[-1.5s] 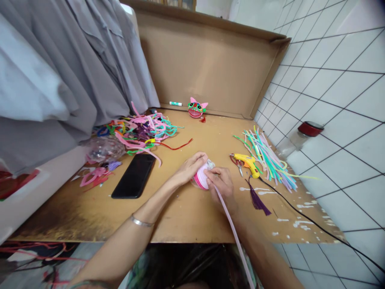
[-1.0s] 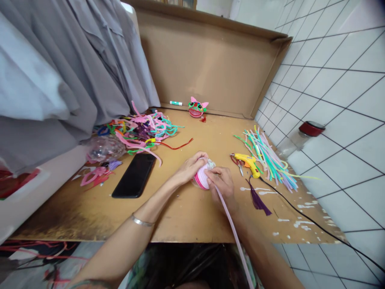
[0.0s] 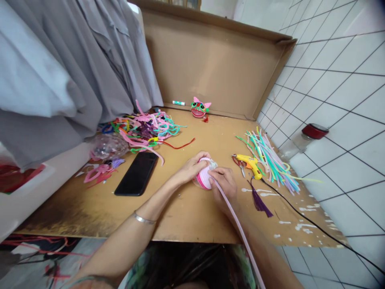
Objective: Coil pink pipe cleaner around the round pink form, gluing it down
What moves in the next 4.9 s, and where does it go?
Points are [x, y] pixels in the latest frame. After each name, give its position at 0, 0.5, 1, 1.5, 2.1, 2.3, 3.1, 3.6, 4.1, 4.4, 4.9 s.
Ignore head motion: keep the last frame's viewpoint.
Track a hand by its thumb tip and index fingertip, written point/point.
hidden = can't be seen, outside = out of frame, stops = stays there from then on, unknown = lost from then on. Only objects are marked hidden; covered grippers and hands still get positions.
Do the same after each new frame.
round pink coiled form: [206, 175] [205, 174] [206, 173] [208, 173] [210, 171] [210, 171] [209, 169] stops
long pale pink pipe cleaner: [239, 226] [237, 226] [237, 224] [235, 227] [238, 225] [238, 225] [194, 223] [196, 225] [231, 226] [229, 228] [226, 226]
left hand: [207, 163]/[209, 162] [204, 161]/[208, 161] [207, 159]/[208, 159] [209, 158]/[210, 159] [211, 189]/[217, 162] [212, 187]/[217, 163] [214, 185]/[215, 162] [212, 183]/[215, 162] stops
right hand: [212, 180]/[207, 172] [212, 179]/[208, 173] [213, 179]/[208, 172] [214, 176]/[210, 169] [215, 175]/[212, 168] [215, 175]/[212, 167] [214, 180]/[210, 173] [207, 188]/[201, 180] [217, 185]/[210, 182] stops

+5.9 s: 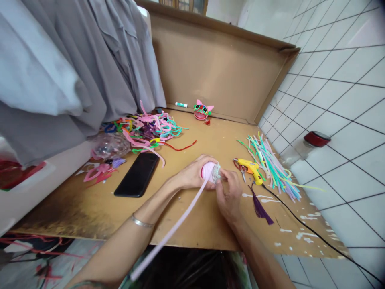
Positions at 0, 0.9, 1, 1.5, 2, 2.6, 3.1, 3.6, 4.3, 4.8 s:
long pale pink pipe cleaner: [176, 226] [183, 233] [178, 228] [162, 220] [160, 214] [161, 216] [155, 210] [158, 192] [160, 185] [157, 180]
yellow hot glue gun: [252, 169] [252, 169] [252, 169] [252, 169] [248, 164] [250, 165] [243, 159] [239, 161] [235, 162] [235, 162]
left hand: [214, 189]/[217, 165] [214, 186]/[217, 165] [214, 185]/[217, 164] [211, 185]/[214, 164] [212, 184]/[212, 163] [211, 181]/[210, 161] [211, 180]/[209, 160] [212, 177]/[209, 160] [211, 177]/[210, 162] [208, 176]/[210, 161]
right hand: [221, 180]/[218, 172] [221, 179]/[218, 179] [220, 179]/[218, 178] [219, 180]/[216, 180] [245, 162]/[251, 160] [248, 167]/[255, 171] [240, 166]/[248, 161] [235, 168]/[244, 163] [230, 169]/[241, 164] [231, 168]/[241, 164]

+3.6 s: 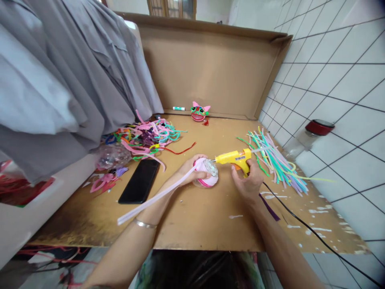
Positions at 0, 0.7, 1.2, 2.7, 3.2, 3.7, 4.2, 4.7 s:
long pale pink pipe cleaner: [158, 197] [160, 189] [157, 185] [157, 194] [155, 198] [155, 205] [155, 211] [165, 214]
yellow hot glue gun: [237, 159] [232, 160] [232, 160] [235, 160] [233, 161] [244, 156] [246, 161] [244, 165]
right hand: [234, 166]/[243, 161] [229, 168]/[239, 162] [230, 167]/[239, 162] [231, 167]/[240, 163] [231, 168]/[239, 163] [239, 163]/[249, 160] [245, 164]/[251, 164] [228, 172]/[230, 160]

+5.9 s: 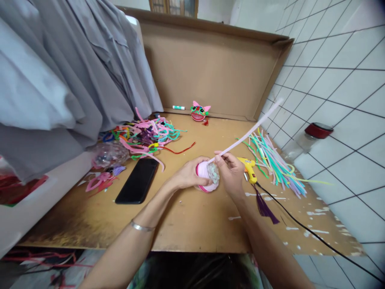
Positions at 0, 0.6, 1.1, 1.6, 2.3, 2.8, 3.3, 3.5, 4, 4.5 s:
long pale pink pipe cleaner: [247, 135] [216, 136] [153, 179] [149, 181] [147, 175] [148, 180] [149, 192] stops
yellow hot glue gun: [249, 169] [249, 169] [241, 161] [245, 163] [242, 156] [235, 159] [233, 160] stops
right hand: [216, 158]/[214, 158] [209, 162]/[205, 162] [235, 157]/[245, 152] [240, 165]/[253, 169] [237, 161]/[245, 158] [232, 165]/[237, 164] stops

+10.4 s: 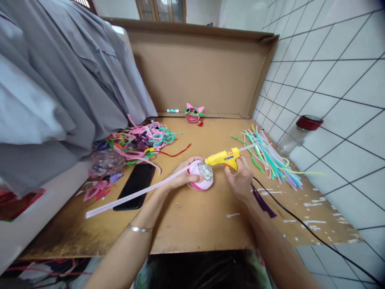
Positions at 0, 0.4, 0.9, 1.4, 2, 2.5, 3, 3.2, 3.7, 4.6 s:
round pink coiled form: [201, 175] [201, 175] [200, 175] [201, 175] [201, 176] [202, 175] [197, 167] [200, 173] stops
long pale pink pipe cleaner: [139, 193] [140, 195] [140, 195] [140, 195] [140, 194] [144, 193] [181, 221] [215, 220] [230, 220] [230, 221]
yellow hot glue gun: [226, 158] [224, 158] [225, 158] [228, 156] [240, 158] [232, 161] [240, 164] stops
right hand: [228, 165]/[229, 164] [228, 166]/[228, 165] [228, 166]/[229, 166] [229, 164]/[231, 162] [236, 163]/[246, 162] [228, 161]/[231, 156] [190, 180]/[185, 180] [205, 185]/[195, 180] [210, 181]/[202, 180] [212, 183]/[204, 183]

